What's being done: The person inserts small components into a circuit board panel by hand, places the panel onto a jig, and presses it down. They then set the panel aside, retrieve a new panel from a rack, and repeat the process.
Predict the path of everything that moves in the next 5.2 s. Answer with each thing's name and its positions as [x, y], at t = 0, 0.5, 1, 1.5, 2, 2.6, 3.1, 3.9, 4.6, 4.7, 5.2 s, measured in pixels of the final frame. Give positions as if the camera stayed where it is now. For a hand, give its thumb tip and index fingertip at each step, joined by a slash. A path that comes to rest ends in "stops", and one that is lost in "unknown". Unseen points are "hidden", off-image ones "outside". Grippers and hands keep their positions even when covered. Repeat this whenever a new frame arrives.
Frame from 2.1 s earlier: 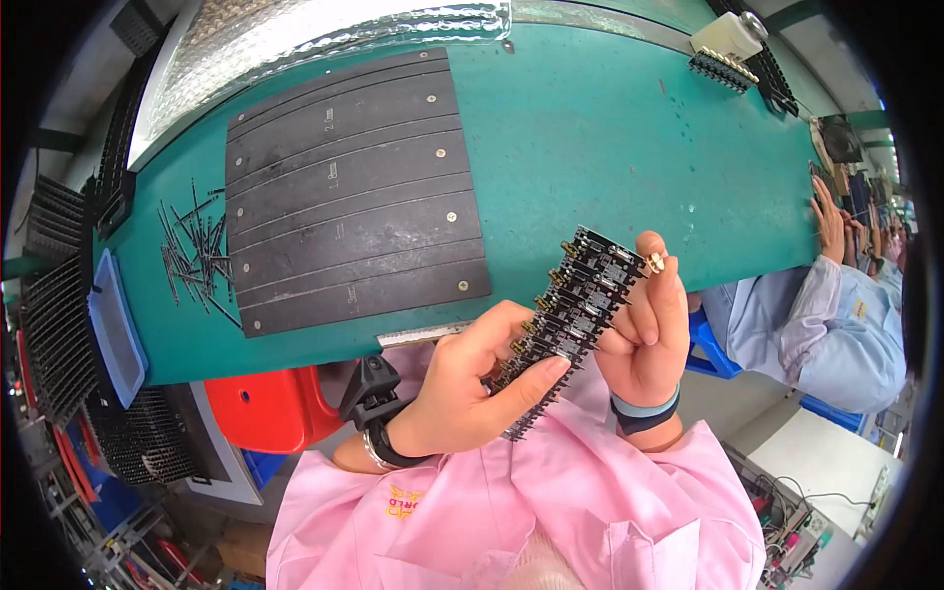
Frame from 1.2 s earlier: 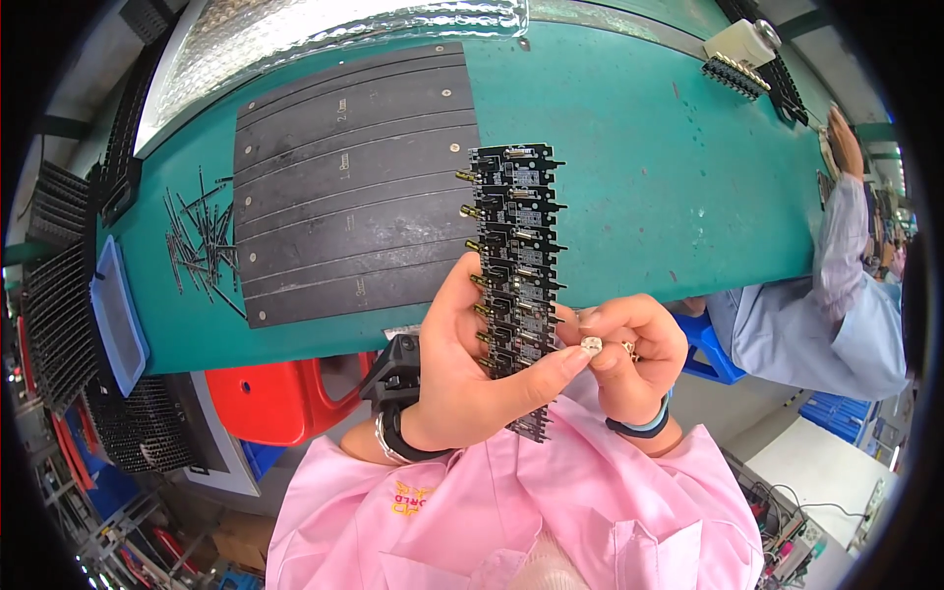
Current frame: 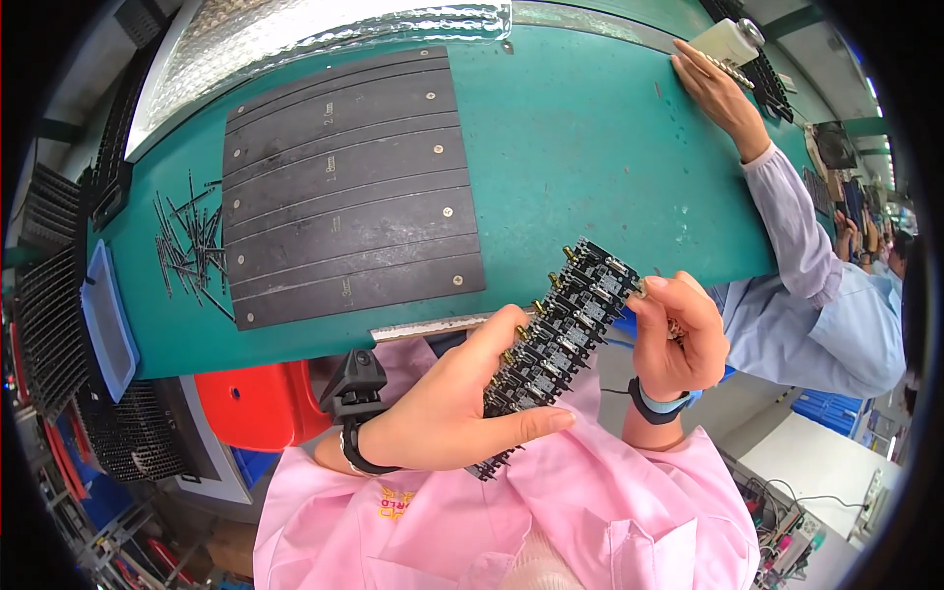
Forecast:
black circuit board panel: [558, 347] [552, 336] [556, 337] [554, 353] [556, 354] [519, 326] [535, 327] [566, 321] [571, 323] [570, 325] [546, 319]
handful of small round metal components: [674, 327] [668, 321] [671, 325] [677, 333] [679, 335] [661, 303] [634, 307] [625, 269] [655, 291] [654, 288] [644, 292]
left hand: [570, 423]/[558, 338] [564, 405]/[539, 336] [565, 403]/[538, 333] [566, 424]/[564, 328] [576, 423]/[575, 327] [556, 381]/[538, 288] [569, 379]/[553, 312] [594, 383]/[577, 290] [588, 381]/[573, 298] [591, 385]/[577, 300] [582, 368]/[567, 293]
right hand: [619, 288]/[653, 276] [612, 283]/[643, 267] [615, 286]/[645, 270] [635, 290]/[646, 281] [613, 303]/[647, 278] [667, 239]/[633, 229] [661, 253]/[628, 255] [636, 271]/[631, 263] [620, 278]/[626, 264] [624, 276]/[627, 260] [666, 248]/[634, 268]

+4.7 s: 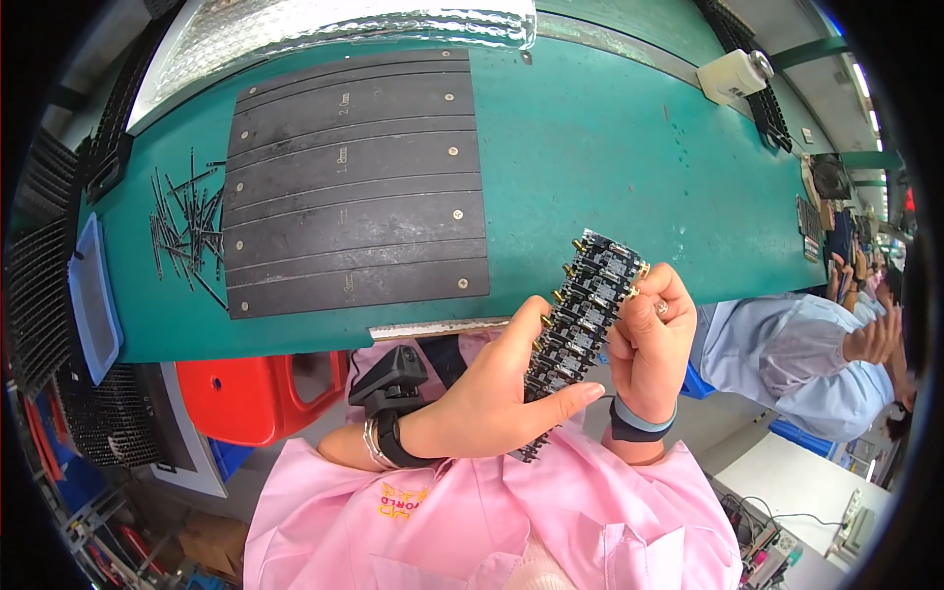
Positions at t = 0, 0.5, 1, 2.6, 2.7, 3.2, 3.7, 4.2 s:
black circuit board panel: [575, 338] [555, 330] [555, 330] [575, 332] [574, 332] [555, 322] [535, 315] [525, 309]
handful of small round metal components: [659, 307] [648, 310] [638, 312] [624, 305] [624, 305] [617, 335] [618, 329] [620, 323]
left hand: [593, 397]/[582, 314] [588, 380]/[575, 306] [586, 379]/[577, 307] [604, 388]/[593, 308] [605, 388]/[593, 309] [602, 362]/[580, 285] [572, 354]/[556, 284] [562, 340]/[542, 273]
right hand: [631, 294]/[635, 278] [672, 269]/[641, 287] [664, 265]/[637, 282] [654, 280]/[629, 307] [654, 281]/[629, 308] [632, 272]/[619, 282] [625, 273]/[615, 279] [626, 260]/[629, 269]

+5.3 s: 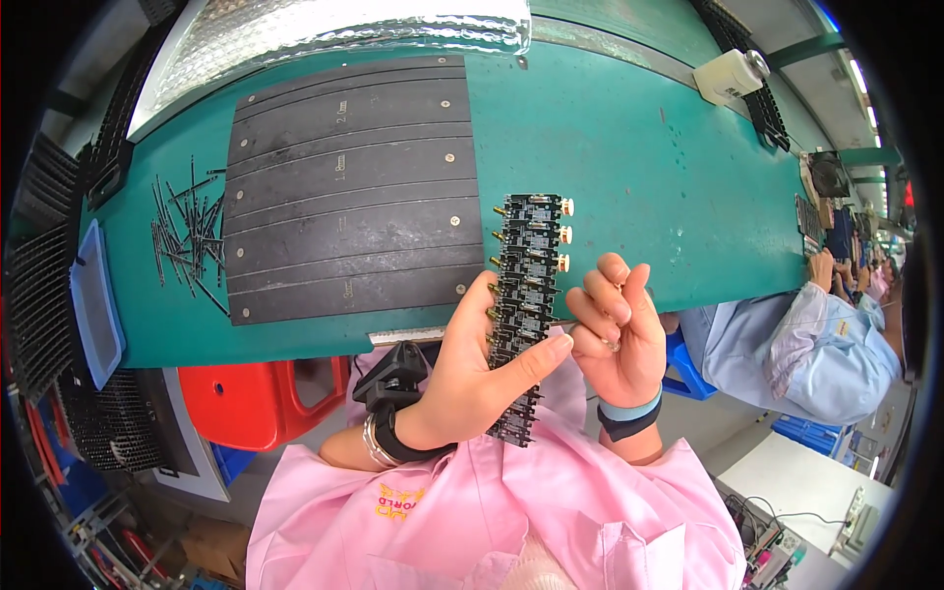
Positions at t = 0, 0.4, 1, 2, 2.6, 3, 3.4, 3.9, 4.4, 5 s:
black circuit board panel: [524, 313] [529, 317] [537, 322] [547, 326] [553, 327] [554, 327] [543, 322] [542, 323] [536, 317] [533, 315]
handful of small round metal components: [611, 342] [612, 339] [607, 297] [593, 307] [594, 313] [625, 313] [624, 320] [622, 293] [605, 298] [599, 292]
left hand: [561, 343]/[547, 283] [567, 348]/[551, 287] [580, 353]/[563, 287] [582, 360]/[571, 307] [589, 364]/[578, 302] [590, 361]/[576, 293] [584, 355]/[567, 287] [578, 355]/[564, 304] [575, 349]/[563, 296] [571, 343]/[557, 290]
right hand: [647, 267]/[616, 265] [658, 280]/[620, 282] [641, 296]/[610, 286] [594, 316]/[597, 291] [594, 329]/[604, 303] [595, 310]/[603, 289] [643, 261]/[609, 254] [660, 279]/[620, 273] [639, 286]/[609, 281] [621, 286]/[594, 281]

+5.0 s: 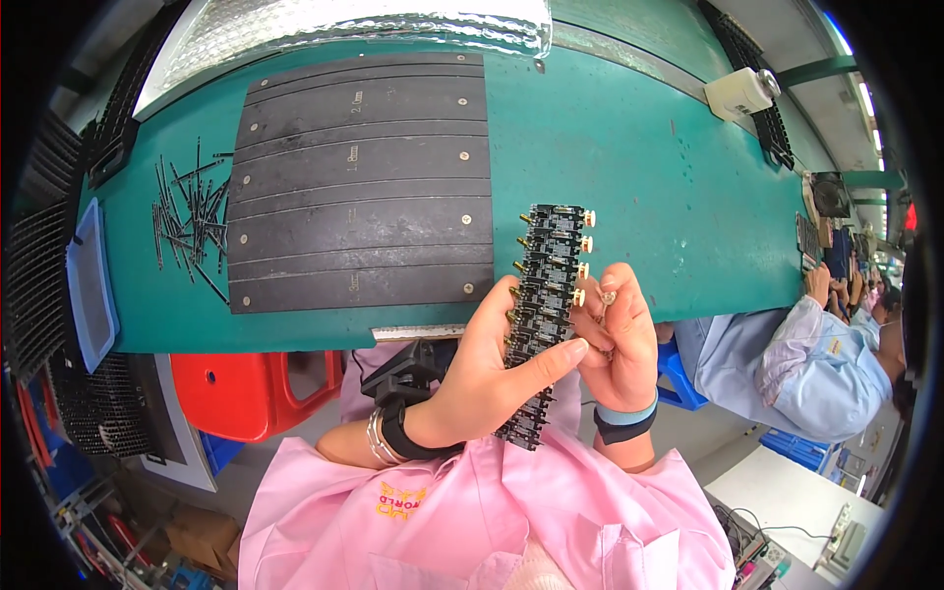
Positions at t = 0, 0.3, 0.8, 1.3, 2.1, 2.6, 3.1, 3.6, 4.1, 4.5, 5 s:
black circuit board panel: [541, 319] [544, 319] [549, 322] [551, 320] [549, 318] [532, 313] [517, 307] stops
handful of small round metal components: [606, 299] [593, 314] [611, 336] [619, 343] [623, 338] hidden hidden hidden [610, 343] [612, 336] [607, 348]
left hand: [577, 348]/[565, 295] [580, 346]/[567, 293] [574, 340]/[568, 302] [550, 315]/[567, 298] [545, 305]/[561, 283] [529, 301]/[546, 283] [541, 318]/[538, 277] [533, 312]/[539, 274] [538, 312]/[543, 272] [540, 309]/[545, 272] [532, 300]/[544, 274]
right hand: [629, 295]/[602, 287] [606, 317]/[594, 302] [586, 340]/[598, 318] [577, 337]/[596, 320] [591, 322]/[604, 301] [613, 296]/[600, 274] [606, 296]/[596, 281] [614, 280]/[595, 279] [621, 283]/[596, 286] [627, 288]/[605, 293] [637, 292]/[605, 304]

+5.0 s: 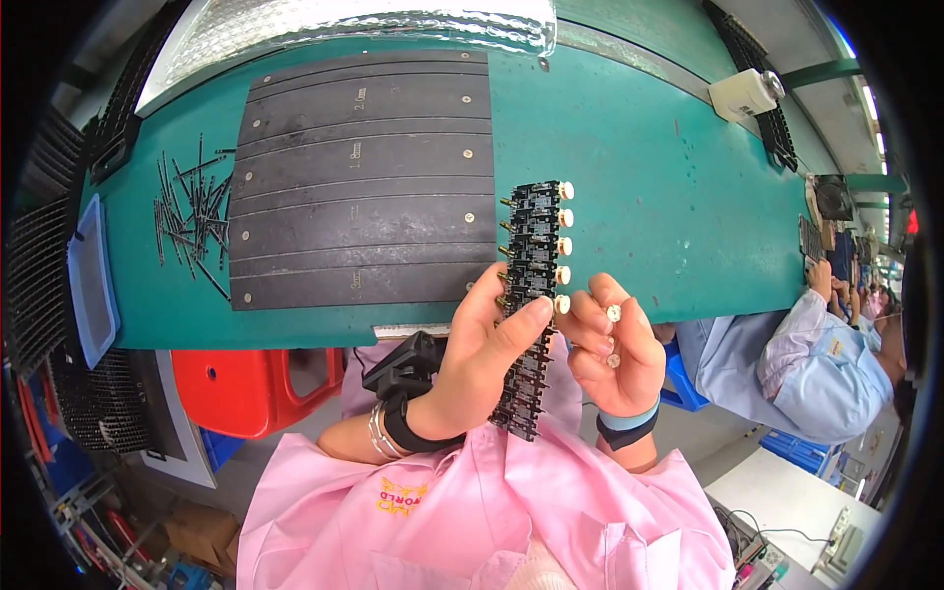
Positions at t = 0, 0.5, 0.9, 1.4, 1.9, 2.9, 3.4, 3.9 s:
black circuit board panel: [529, 304] [536, 298] [545, 302] [551, 306] [549, 306] [538, 301] stops
handful of small round metal components: [612, 348] [600, 353] [610, 327] [624, 350] [626, 359] [620, 350] [615, 342] [590, 342]
left hand: [538, 299]/[550, 274] [538, 289]/[554, 274] [548, 297]/[562, 276] [555, 309]/[569, 274] [552, 304]/[564, 272] [542, 295]/[551, 271] [543, 294]/[553, 272] [546, 293]/[560, 275]
right hand: [642, 293]/[610, 304] [629, 329]/[596, 328] [601, 334]/[595, 321] [570, 350]/[591, 329] [571, 348]/[586, 325] [628, 280]/[602, 277] [652, 308]/[610, 312] [578, 344]/[579, 341]

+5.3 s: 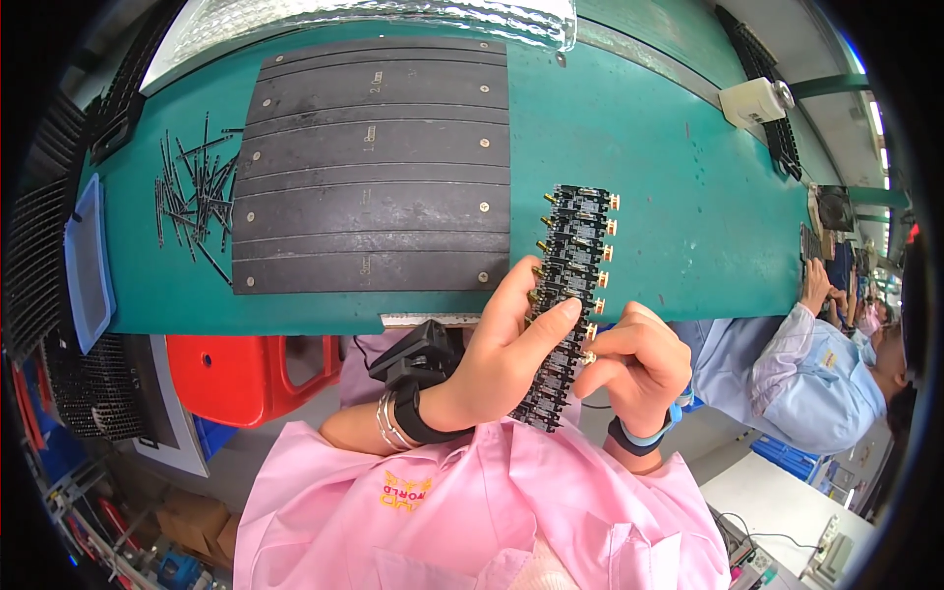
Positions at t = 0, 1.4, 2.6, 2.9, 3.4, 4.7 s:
black circuit board panel: [565, 302] [560, 297] [553, 289] [549, 282] [546, 280] [534, 279]
handful of small round metal components: hidden hidden [640, 327] [618, 345] [586, 356] hidden
left hand: [572, 304]/[582, 267] [574, 301]/[577, 270] [562, 288]/[570, 264] [556, 276]/[566, 258] [552, 271]/[562, 255] [537, 271]/[549, 245]
right hand: [562, 392]/[599, 348] [565, 374]/[600, 344] [675, 309]/[641, 314] [642, 337]/[610, 330] [592, 364]/[594, 340] [654, 295]/[634, 306]

